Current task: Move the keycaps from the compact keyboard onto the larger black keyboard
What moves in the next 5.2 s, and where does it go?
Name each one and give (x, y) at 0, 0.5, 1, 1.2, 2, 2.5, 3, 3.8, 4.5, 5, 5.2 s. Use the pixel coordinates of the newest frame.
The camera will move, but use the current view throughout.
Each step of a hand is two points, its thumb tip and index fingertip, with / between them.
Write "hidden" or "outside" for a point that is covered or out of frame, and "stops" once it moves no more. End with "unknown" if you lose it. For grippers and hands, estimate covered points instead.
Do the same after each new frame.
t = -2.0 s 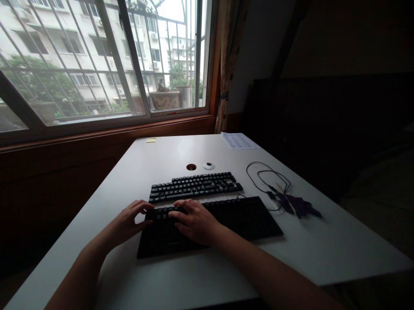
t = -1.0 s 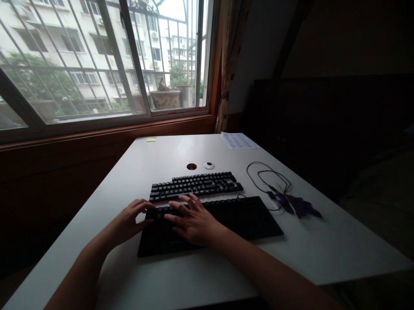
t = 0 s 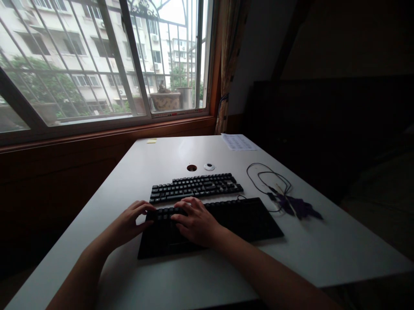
black keycap: hidden hidden hidden hidden hidden hidden hidden (167, 178) (175, 215) stops
left hand: (151, 220)/(155, 213) (151, 220)/(155, 212) (151, 220)/(155, 212) (152, 220)/(155, 211) (150, 220)/(154, 210) (152, 201)/(153, 200) (172, 177)/(170, 178) (171, 176)/(168, 177) (174, 218)/(175, 215) stops
right hand: (178, 226)/(172, 218) (178, 226)/(172, 218) (177, 226)/(170, 214) (177, 225)/(170, 214) (177, 226)/(170, 215) (177, 226)/(170, 214) (177, 226)/(171, 214) (177, 224)/(171, 211) (195, 200)/(189, 193) stops

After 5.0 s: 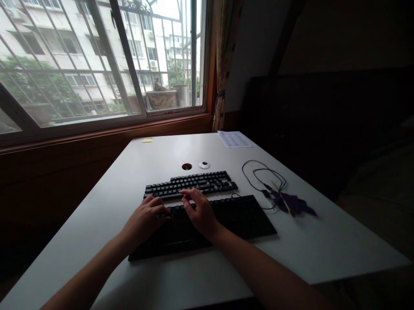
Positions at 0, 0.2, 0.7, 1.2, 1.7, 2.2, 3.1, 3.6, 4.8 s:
right hand: (186, 200)/(180, 194) (186, 200)/(180, 194) (185, 201)/(179, 195) (185, 202)/(178, 195) (184, 202)/(178, 196) (184, 203)/(176, 199) (183, 204)/(176, 201) (182, 204)/(175, 201) (182, 208)/(174, 207)

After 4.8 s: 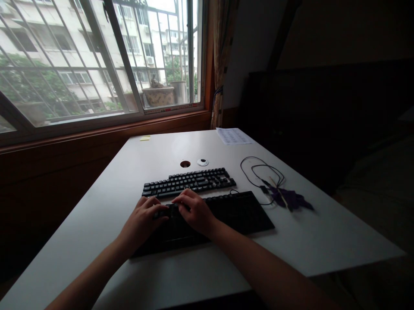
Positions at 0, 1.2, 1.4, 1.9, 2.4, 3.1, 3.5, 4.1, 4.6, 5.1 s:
left hand: (166, 218)/(168, 209) (133, 205)/(138, 201) (133, 205)/(138, 202) (143, 207)/(146, 202) (151, 219)/(154, 206) (152, 218)/(154, 207) (152, 217)/(155, 206) (151, 218)/(155, 206) stops
right hand: (180, 205)/(172, 204) (176, 215)/(165, 214) stops

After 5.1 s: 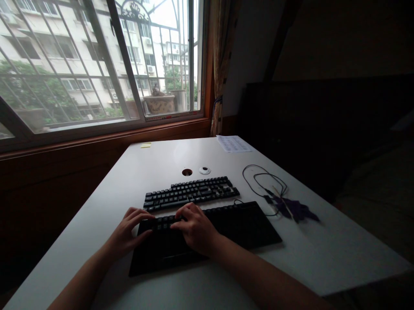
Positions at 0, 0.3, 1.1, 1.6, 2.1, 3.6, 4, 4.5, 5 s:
black keycap: hidden hidden hidden hidden hidden (158, 184) (158, 185) (173, 214) (175, 222)
left hand: (151, 231)/(154, 219) (150, 230)/(155, 220) (151, 226)/(154, 216) (160, 188)/(159, 189) (172, 183)/(171, 183) (158, 182)/(157, 182) (160, 183)/(159, 184) (171, 214)/(173, 212) (174, 225)/(176, 221)
right hand: (181, 226)/(171, 228) (182, 226)/(171, 227) (181, 227)/(170, 227) (183, 226)/(171, 228) (183, 225)/(170, 221) (186, 222)/(174, 219) (188, 218)/(176, 215) (196, 206)/(188, 204) (196, 206)/(188, 206)

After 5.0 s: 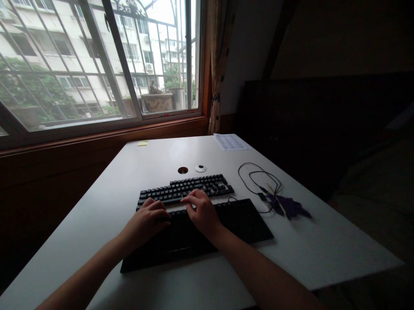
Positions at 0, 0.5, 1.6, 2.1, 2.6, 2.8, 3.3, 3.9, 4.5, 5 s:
left hand: (168, 222)/(170, 219) (168, 223)/(170, 219) (167, 222)/(168, 219) (167, 223)/(170, 220) (168, 224)/(170, 220) (168, 224)/(170, 221) (166, 223)/(170, 218) (137, 229)/(139, 225) (130, 232)/(132, 226) (130, 231)/(131, 227)
right hand: (189, 204)/(181, 203) (188, 205)/(180, 204) (187, 206)/(179, 205) (187, 206)/(178, 206) (186, 207)/(178, 207) (185, 208)/(177, 208) (186, 208)/(177, 208) (180, 221)/(171, 224) stops

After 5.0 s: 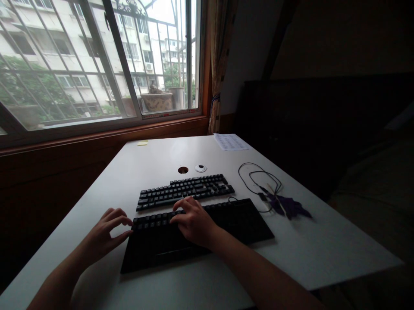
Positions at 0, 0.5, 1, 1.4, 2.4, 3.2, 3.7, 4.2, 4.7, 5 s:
left hand: (130, 231)/(131, 227) (130, 230)/(132, 226) (131, 230)/(132, 226) (131, 231)/(132, 225) (131, 229)/(132, 225) (136, 225)/(140, 218) (145, 203)/(145, 203) (168, 181)/(167, 180) stops
right hand: (179, 223)/(172, 225) (180, 222)/(172, 224) (180, 222)/(172, 224) (179, 222)/(172, 223) (170, 229)/(164, 221) (171, 228)/(166, 222) (172, 225)/(168, 221) (177, 215)/(173, 212) (179, 211)/(175, 210) (180, 212)/(175, 210)

